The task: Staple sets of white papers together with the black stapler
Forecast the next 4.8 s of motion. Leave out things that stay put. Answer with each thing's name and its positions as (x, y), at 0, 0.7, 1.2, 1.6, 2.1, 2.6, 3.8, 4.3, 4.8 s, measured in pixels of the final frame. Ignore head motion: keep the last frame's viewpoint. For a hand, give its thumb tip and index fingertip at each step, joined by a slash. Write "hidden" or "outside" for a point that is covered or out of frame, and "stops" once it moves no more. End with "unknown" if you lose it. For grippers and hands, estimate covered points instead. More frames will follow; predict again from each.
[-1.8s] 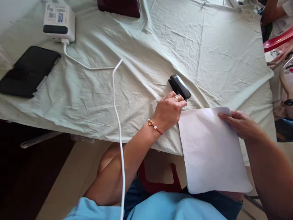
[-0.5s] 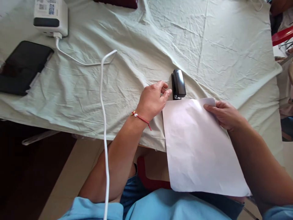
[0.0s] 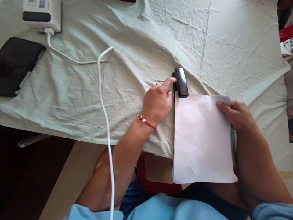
stack of white papers: (203, 139) (202, 141) (212, 150) (198, 132) (195, 111) (195, 110) (197, 112) stops
left hand: (167, 92)/(178, 83) (170, 95)/(185, 89) (173, 82)/(176, 89) (194, 94)/(177, 108) (185, 95)/(175, 92) (180, 92)/(170, 99) (169, 94)/(163, 79) (179, 87)/(163, 101) (172, 85)/(164, 100)
right hand: (213, 105)/(216, 108) (212, 106)/(214, 112) (230, 111)/(234, 116) (222, 104)/(224, 107) (218, 104)/(218, 101) (215, 100)/(219, 96) (223, 99)/(226, 96) (223, 98)/(225, 99) (227, 99)/(231, 99)

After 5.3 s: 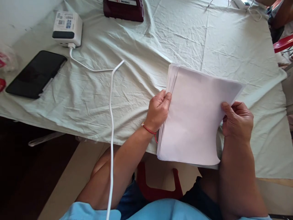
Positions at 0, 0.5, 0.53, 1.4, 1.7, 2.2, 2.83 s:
right hand: (222, 102)/(228, 105) (227, 103)/(232, 104) (227, 103)/(232, 104) (225, 102)/(232, 103) (230, 103)/(238, 105) (229, 103)/(234, 103) (224, 101)/(230, 103)

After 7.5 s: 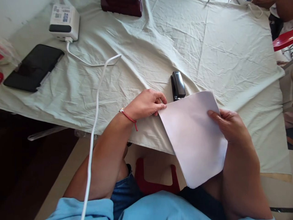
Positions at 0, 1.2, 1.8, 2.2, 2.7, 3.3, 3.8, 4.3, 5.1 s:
stack of white papers: (195, 134) (199, 141) (198, 137) (200, 137) (202, 136) (220, 124) (204, 119) (193, 107) (196, 106)
left hand: (167, 107)/(167, 108) (170, 98)/(173, 91) (167, 96)/(171, 89) (174, 98)/(185, 92) (166, 97)/(183, 96) (171, 99)/(186, 84) (175, 78)/(172, 99) (174, 96)/(160, 100) (170, 86)/(165, 89)
right hand: (207, 111)/(206, 115) (209, 121)/(210, 128) (214, 114)/(215, 118) (217, 115)/(216, 118) (218, 116)/(221, 120) (239, 110)/(239, 108) (229, 103)/(226, 103) (215, 103)/(217, 100) (218, 104)/(223, 102)

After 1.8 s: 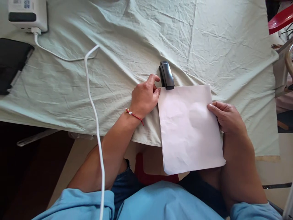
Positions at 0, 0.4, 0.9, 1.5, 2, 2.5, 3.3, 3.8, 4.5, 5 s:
stack of white papers: (191, 129) (193, 128) (195, 128) (213, 114) (195, 110) (183, 98) (186, 98) (185, 96) stops
left hand: (156, 90)/(160, 81) (163, 91)/(174, 83) (155, 91)/(173, 88) (161, 92)/(174, 74) (158, 67)/(159, 92) (162, 89)/(147, 94) (156, 78)/(152, 82) (162, 82)/(155, 88) (157, 80)/(152, 89) (163, 82)/(158, 87)
right hand: (205, 105)/(207, 109) (208, 105)/(208, 108) (210, 106)/(213, 110) (230, 99)/(230, 97) (218, 92)/(216, 91) (205, 93)/(207, 90) (209, 93)/(214, 92) (210, 93)/(216, 90) stops

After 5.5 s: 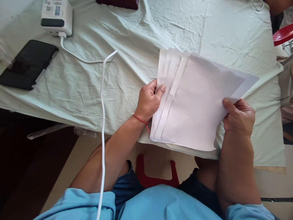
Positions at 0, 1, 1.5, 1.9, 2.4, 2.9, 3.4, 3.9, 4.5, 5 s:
stack of white papers: (194, 100) (197, 101) (193, 100) (193, 101) (189, 103) (184, 98) (186, 101) (188, 103) stops
left hand: (168, 84)/(163, 93) (172, 88)/(170, 88) (176, 89)/(172, 88) (176, 94)/(172, 91) (181, 93)/(173, 98) (176, 89)/(171, 90) (178, 92)/(171, 91) (178, 90)/(172, 90) (177, 88)/(174, 90) (180, 92)/(174, 94)
right hand: (223, 99)/(229, 99) (231, 97)/(233, 102) (224, 96)/(225, 101) (223, 96)/(225, 101) (219, 98)/(221, 102) (212, 99)/(217, 96) (216, 97)/(217, 102) (219, 97)/(221, 111) stops

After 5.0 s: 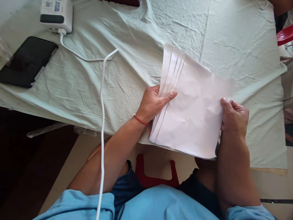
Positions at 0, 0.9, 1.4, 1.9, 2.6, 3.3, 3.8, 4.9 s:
stack of white papers: (190, 104) (171, 78) (178, 82) (190, 89) (210, 87) (214, 79) (215, 97) (186, 141)
left hand: (182, 92)/(176, 93) (152, 72)/(151, 74) (169, 81)/(165, 80) (149, 61)/(152, 77) (166, 96)/(163, 85) (168, 100)/(167, 91) (167, 100)/(163, 88) (173, 126)/(166, 130)
right hand: (221, 99)/(224, 110) (229, 93)/(213, 105) (205, 100)/(202, 97) (223, 109)/(221, 104) (228, 112)/(240, 99) (225, 108)/(239, 98) unknown

